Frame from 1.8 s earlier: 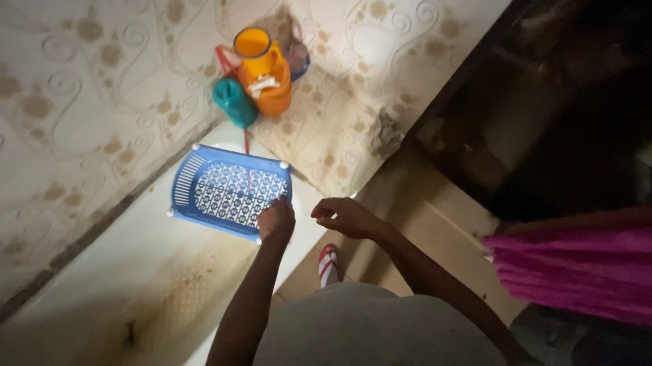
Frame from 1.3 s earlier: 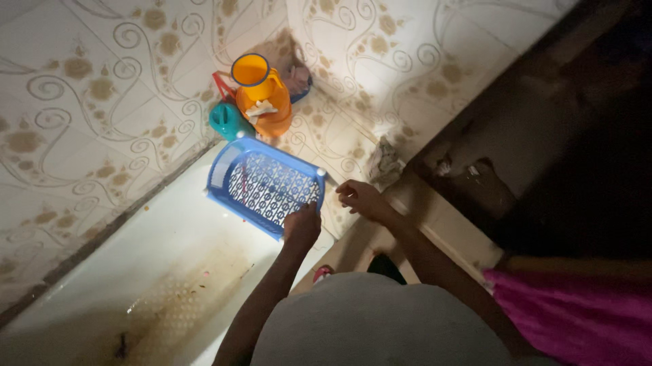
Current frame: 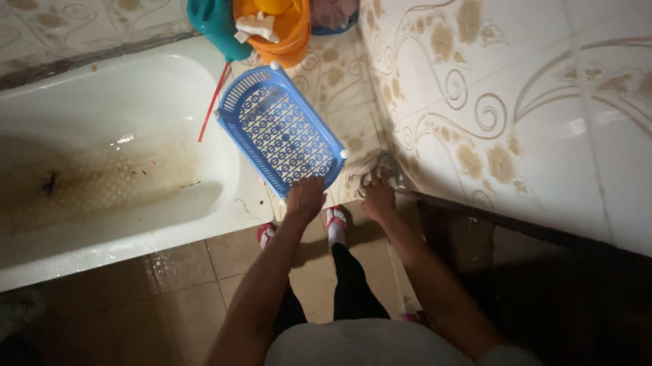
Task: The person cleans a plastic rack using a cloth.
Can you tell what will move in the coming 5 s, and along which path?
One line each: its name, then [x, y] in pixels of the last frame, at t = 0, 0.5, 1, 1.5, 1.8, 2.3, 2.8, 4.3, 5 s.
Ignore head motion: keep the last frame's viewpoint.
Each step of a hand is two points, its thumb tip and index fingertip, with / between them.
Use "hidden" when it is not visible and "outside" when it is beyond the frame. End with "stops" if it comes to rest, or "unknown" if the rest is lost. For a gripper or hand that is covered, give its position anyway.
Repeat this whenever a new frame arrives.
blue plastic rack: [282, 132] [288, 147] [124, 312] stops
beige cloth: [375, 173] [388, 194] [319, 250] [277, 261] [187, 269] outside outside [141, 154] [335, 227]
left hand: [325, 195]/[318, 185] [336, 188]/[332, 182] [319, 181]/[334, 174] [274, 136]/[288, 114] [192, 74]/[225, 82] [307, 324]/[279, 279] [250, 233]/[229, 222] [198, 45]/[226, 35] [405, 292]/[362, 116]
right hand: [364, 203]/[361, 190] [388, 218]/[396, 203] [300, 180]/[310, 147] [201, 248]/[184, 171] [203, 309]/[170, 226] [253, 241]/[246, 165] [266, 242]/[256, 221] [281, 201]/[266, 162] [387, 129]/[392, 87]

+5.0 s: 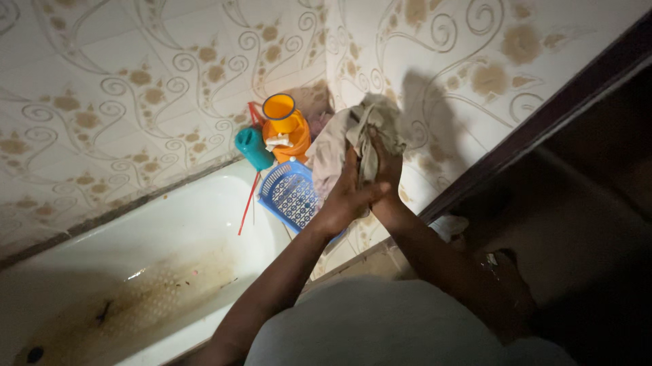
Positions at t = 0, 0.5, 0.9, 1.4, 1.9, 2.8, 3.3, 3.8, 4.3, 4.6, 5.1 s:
beige cloth: [354, 145] [368, 140] [360, 151] [361, 160] [309, 142] [347, 170] [352, 186] [379, 215] [342, 219] [335, 229] [358, 243]
left hand: [387, 186]/[355, 134] [320, 178]/[300, 150] [358, 188]/[356, 155] [365, 212]/[359, 207] [327, 162]/[338, 150] [322, 157]/[335, 169] [352, 166]/[341, 161] [403, 226]/[381, 200] [323, 223]/[319, 211] [321, 214]/[322, 209] [346, 207]/[341, 203]
right hand: [367, 149]/[365, 133] [353, 163]/[352, 149] [350, 168]/[348, 144] [364, 167]/[355, 155] [312, 178]/[331, 128] [328, 159]/[320, 175] [363, 183]/[368, 133] [366, 231]/[360, 219] [359, 220]/[338, 212] [340, 243]/[333, 224] [343, 243]/[338, 232]

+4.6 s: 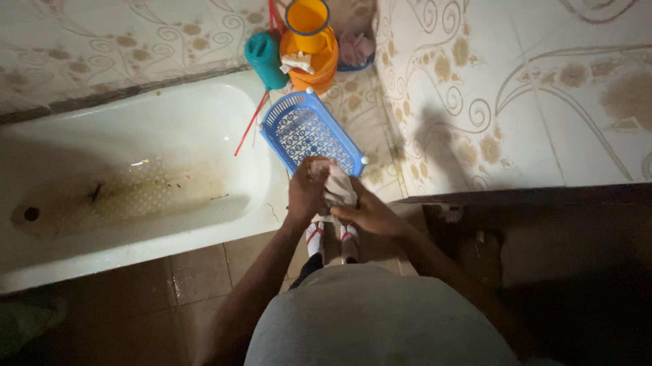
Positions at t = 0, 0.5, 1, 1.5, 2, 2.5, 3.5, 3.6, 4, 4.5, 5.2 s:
blue plastic rack: [311, 137] [311, 137] [311, 137] [316, 141] [312, 136] [295, 99] [319, 107] [319, 117] [335, 145] [340, 118] [333, 154]
beige cloth: [335, 187] [357, 208] [394, 193] [392, 208] [402, 210] [397, 169] [305, 169] [301, 178] [325, 40] [270, 86] [326, 58]
left hand: [323, 166]/[325, 159] [355, 166]/[349, 158] [285, 180]/[275, 180] [303, 163]/[288, 174] [292, 161]/[291, 161] [281, 145]/[270, 129] [271, 134]/[276, 109] [263, 134]/[269, 111] [289, 149]/[268, 100] [283, 123]/[279, 83] [298, 129]/[281, 82]
right hand: [337, 208]/[334, 179] [340, 203]/[338, 186] [388, 185]/[395, 173] [387, 196]/[393, 183] [397, 203]/[402, 189] [398, 164]/[404, 140] [309, 190]/[296, 162] [308, 202]/[292, 176] [300, 50]/[299, 27] [273, 122]/[263, 101] [284, 102]/[290, 90]

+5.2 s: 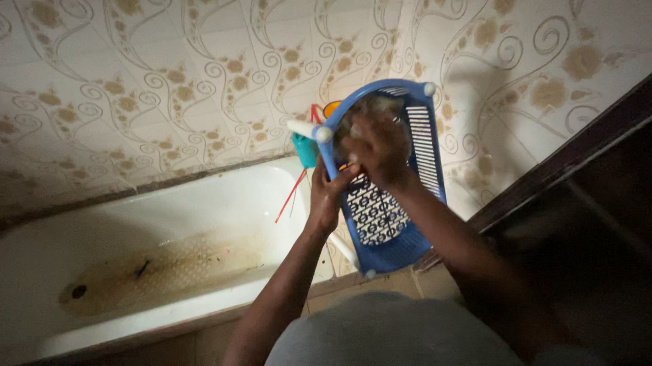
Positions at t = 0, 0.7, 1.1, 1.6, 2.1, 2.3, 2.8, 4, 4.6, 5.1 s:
blue plastic rack: [380, 181] [356, 149] [380, 155] [378, 162] [413, 181] [400, 179] [413, 189] [379, 170] [386, 182] [364, 171]
beige cloth: [373, 122] [357, 192] [391, 130] [366, 194] [384, 132] [367, 173] [372, 182] [352, 186] [349, 182] [347, 217]
left hand: [354, 169]/[339, 144] [309, 163]/[308, 148] [337, 159]/[336, 147] [320, 157]/[338, 143] [353, 167]/[365, 161] [338, 161]/[357, 152] [334, 168]/[361, 157] [322, 158]/[327, 140] [332, 158]/[339, 150] [318, 150]/[317, 139]
right hand: [346, 150]/[350, 142] [359, 211]/[357, 181] [391, 141]/[384, 120] [364, 222]/[355, 194] [363, 145]/[380, 113] [357, 194]/[364, 152] [367, 191]/[374, 145] [338, 198]/[352, 153] [338, 201]/[334, 179] [336, 231]/[330, 216]

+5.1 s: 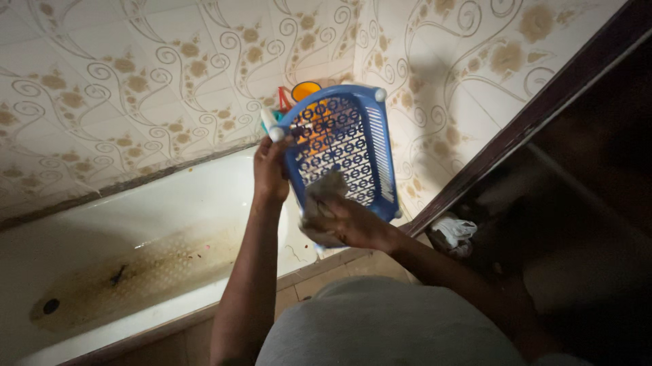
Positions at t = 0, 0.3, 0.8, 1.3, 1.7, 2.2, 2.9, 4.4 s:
blue plastic rack: [337, 158] [332, 159] [345, 197] [340, 190] [336, 180] [348, 168] [354, 170] [393, 149]
beige cloth: [324, 206] [355, 172] [382, 139] [370, 128] [372, 129] [402, 141] [439, 142] [451, 186]
left hand: [289, 139]/[286, 129] [296, 136]/[287, 123] [334, 175]/[332, 141] [336, 154]/[329, 128] [328, 155]/[322, 131] [325, 161]/[318, 125] [316, 157]/[312, 127] [351, 141]/[345, 115]
right hand: [315, 221]/[307, 206] [359, 178]/[355, 144] [369, 148]/[375, 124] [352, 136]/[357, 115] [360, 141]/[368, 113] [391, 146]/[420, 125] [444, 137]/[466, 141] [459, 184]/[496, 165]

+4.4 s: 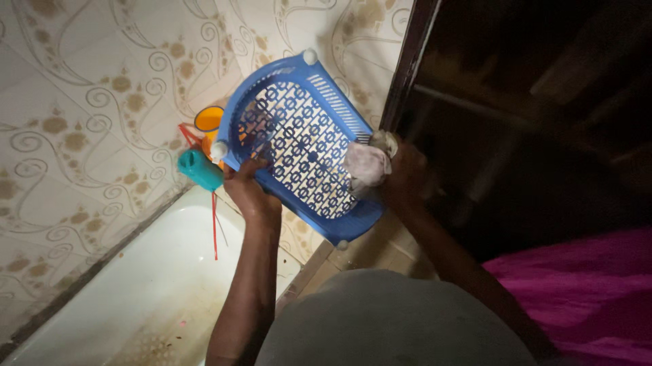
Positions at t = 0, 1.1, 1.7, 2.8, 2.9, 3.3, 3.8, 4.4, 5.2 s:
blue plastic rack: [304, 153] [306, 197] [326, 193] [336, 189] [340, 192] [328, 178] [332, 171] [327, 148] [366, 171]
beige cloth: [369, 162] [343, 149] [397, 129] [391, 130] [364, 142] [368, 126] [393, 118] [347, 148] [337, 156]
left hand: [261, 163]/[244, 141] [325, 165]/[322, 140] [297, 175]/[300, 152] [311, 181]/[308, 152] [319, 182]/[315, 153] [308, 189]/[295, 153] [304, 191]/[291, 154] [302, 174]/[274, 140] [324, 185]/[311, 137]
right hand: [375, 157]/[395, 128] [343, 151]/[335, 134] [387, 144]/[391, 119] [387, 130]/[410, 100] [357, 137]/[373, 105] [378, 119]/[383, 87] [381, 136]/[417, 110] [349, 159]/[365, 123] [324, 176]/[328, 127]

